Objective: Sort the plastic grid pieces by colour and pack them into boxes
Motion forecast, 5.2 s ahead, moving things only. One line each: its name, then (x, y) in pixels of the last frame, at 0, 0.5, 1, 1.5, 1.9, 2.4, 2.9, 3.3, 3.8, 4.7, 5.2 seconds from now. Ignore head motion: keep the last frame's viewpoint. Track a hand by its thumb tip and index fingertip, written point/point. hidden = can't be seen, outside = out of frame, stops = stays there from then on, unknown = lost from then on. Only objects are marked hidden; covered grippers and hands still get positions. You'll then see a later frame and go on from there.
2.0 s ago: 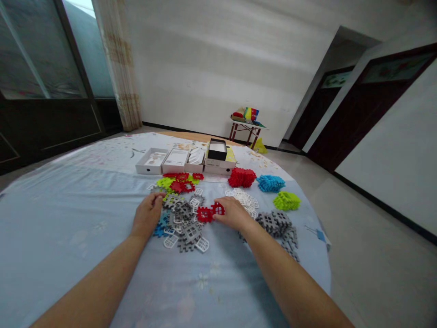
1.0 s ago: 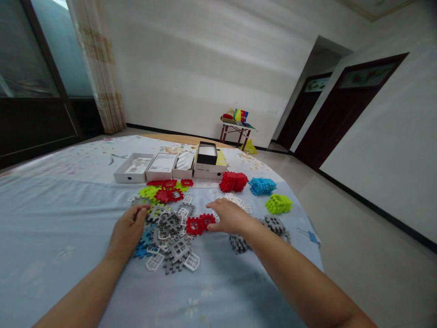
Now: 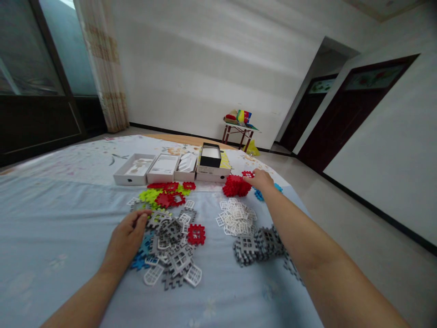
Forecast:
red window grid piece: (197, 234) (197, 234) (197, 234) (197, 234) (197, 234) (197, 228) (188, 227) (190, 225) (205, 199) (233, 175) hidden
left hand: (147, 215)/(151, 213) (147, 216)/(152, 213) (148, 219)/(153, 216) (172, 232)/(175, 225) (197, 244)/(198, 239) (196, 221)/(192, 227) (190, 237)/(184, 226) (196, 235)/(185, 226) (210, 206)/(201, 194) (237, 176)/(232, 171) (172, 185)/(169, 183)
right hand: (244, 178)/(253, 175) (238, 189)/(237, 190) (209, 280)/(204, 281) (211, 277)/(203, 277) (211, 281)/(204, 279) (213, 285)/(205, 281) (212, 286)/(204, 282) (212, 286)/(204, 281) (211, 287)/(202, 280) (210, 291)/(200, 279) (212, 288)/(202, 284)

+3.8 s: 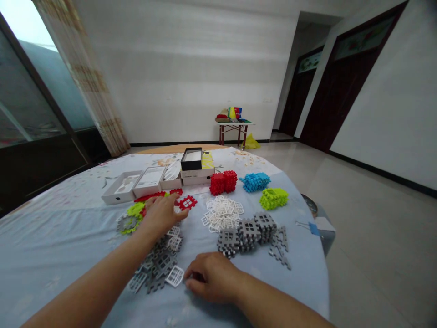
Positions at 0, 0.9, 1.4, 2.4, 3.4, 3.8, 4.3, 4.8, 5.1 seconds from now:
red window grid piece: (187, 203) (216, 174) hidden hidden hidden hidden hidden hidden hidden
solid lime green piece: hidden hidden hidden (146, 223) (151, 227) (154, 236) (153, 238) (168, 240) (178, 241)
lime green frame piece: hidden hidden hidden hidden (164, 213) (179, 227) stops
left hand: (188, 209)/(180, 199) (218, 175)/(214, 171) (153, 196)/(152, 194) (150, 207)/(154, 205) (157, 213)/(156, 215) (160, 233)/(162, 221) (142, 242)/(159, 222) unknown
right hand: (189, 286)/(183, 281) (189, 290)/(181, 280) (189, 287)/(183, 284) (190, 287)/(184, 288) (191, 286)/(185, 287) (191, 287)/(185, 287) (190, 285)/(185, 281) (188, 280)/(182, 275) (191, 269)/(191, 235)

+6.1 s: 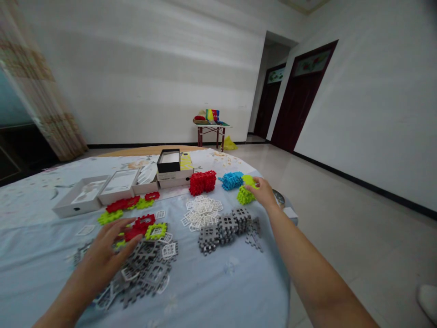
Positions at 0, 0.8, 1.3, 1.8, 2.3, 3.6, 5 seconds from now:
solid lime green piece: (249, 180) (254, 190) hidden hidden hidden hidden hidden
lime green frame piece: (156, 231) (156, 231) (156, 231) (155, 234) (153, 245) (255, 187) hidden
left hand: (139, 237)/(136, 220) (102, 237)/(100, 230) (86, 243)/(87, 235) (88, 245)/(90, 238) (87, 246)/(90, 239) (91, 241)/(91, 238) (85, 247)/(93, 238)
right hand: (246, 186)/(251, 179) (256, 186)/(257, 186) (220, 191)/(219, 189) (157, 243)/(157, 239) (153, 254)/(155, 242) (254, 186)/(257, 182) (148, 233)/(139, 229)

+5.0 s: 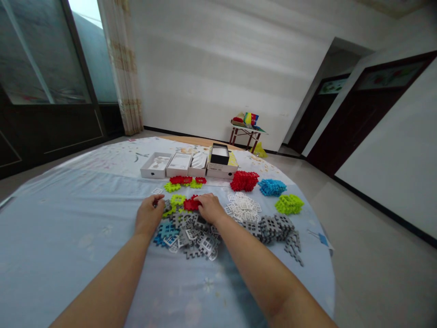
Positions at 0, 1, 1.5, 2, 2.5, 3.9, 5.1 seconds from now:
red frame piece: (197, 200) (205, 205) (250, 171) (251, 175) hidden hidden hidden
solid red piece: (190, 205) (190, 205) (190, 205) (190, 205) (190, 205) (204, 207) (232, 183)
right hand: (200, 207)/(193, 201) (202, 214)/(203, 203) (246, 174)/(250, 170) (250, 174)/(255, 172) (224, 185)/(223, 179) (206, 216)/(204, 204) (227, 172)/(229, 169)

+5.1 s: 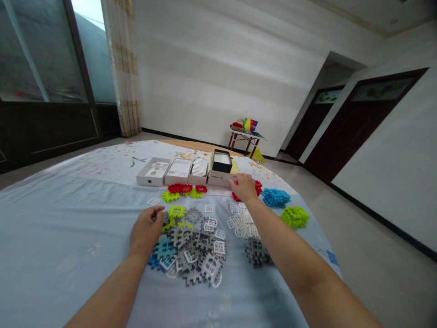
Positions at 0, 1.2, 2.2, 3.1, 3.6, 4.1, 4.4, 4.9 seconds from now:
solid red piece: (185, 189) (183, 197) (206, 229) stops
solid red piece: (175, 189) (175, 189) (169, 193) (190, 210) stops
lime green frame piece: (196, 194) hidden hidden (204, 216) (206, 212) stops
white lattice piece: (154, 201) (154, 201) (154, 201) (154, 201) (156, 203) (158, 201) (159, 204) (213, 188)
left hand: (161, 213)/(163, 209) (158, 213)/(161, 205) (160, 213)/(159, 204) (158, 209)/(159, 204) (156, 202)/(150, 201) (159, 200)/(153, 200) (158, 205)/(149, 207) (215, 187)/(204, 193)
right hand: (231, 181)/(233, 178) (179, 205)/(181, 194) (166, 202)/(168, 195) (215, 222)/(210, 216) (226, 258)/(218, 254) (224, 261)/(214, 258) (225, 263)/(216, 259) (225, 272)/(217, 270)

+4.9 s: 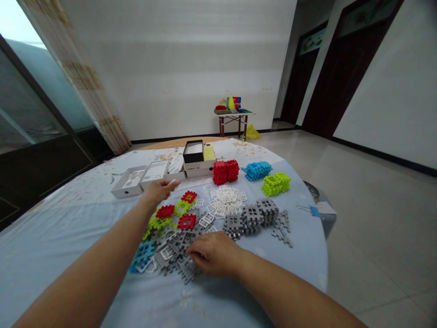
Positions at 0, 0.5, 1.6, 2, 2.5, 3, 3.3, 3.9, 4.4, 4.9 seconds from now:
white lattice piece: (199, 202) (199, 202) (200, 201) (200, 193) (200, 190) hidden hidden hidden hidden hidden
white lattice piece: hidden hidden (193, 220) (193, 220) (193, 220) (195, 220) (194, 219) (216, 195) hidden hidden
left hand: (181, 182)/(175, 190) (208, 217)/(209, 213) (201, 205)/(201, 201) (202, 192)/(201, 198) (204, 191)/(203, 193) (198, 221)/(195, 217) (196, 223)/(198, 210) (219, 193)/(215, 194) (199, 208)/(197, 207) (190, 227)/(192, 222)
right hand: (193, 258)/(187, 258) (196, 249)/(190, 248) (197, 249)/(190, 248) (196, 250)/(190, 248) (196, 252)/(190, 250) (196, 257)/(190, 257) (196, 257)/(190, 257) (195, 257)/(189, 257) (195, 258)/(190, 258) (198, 255)/(192, 253)

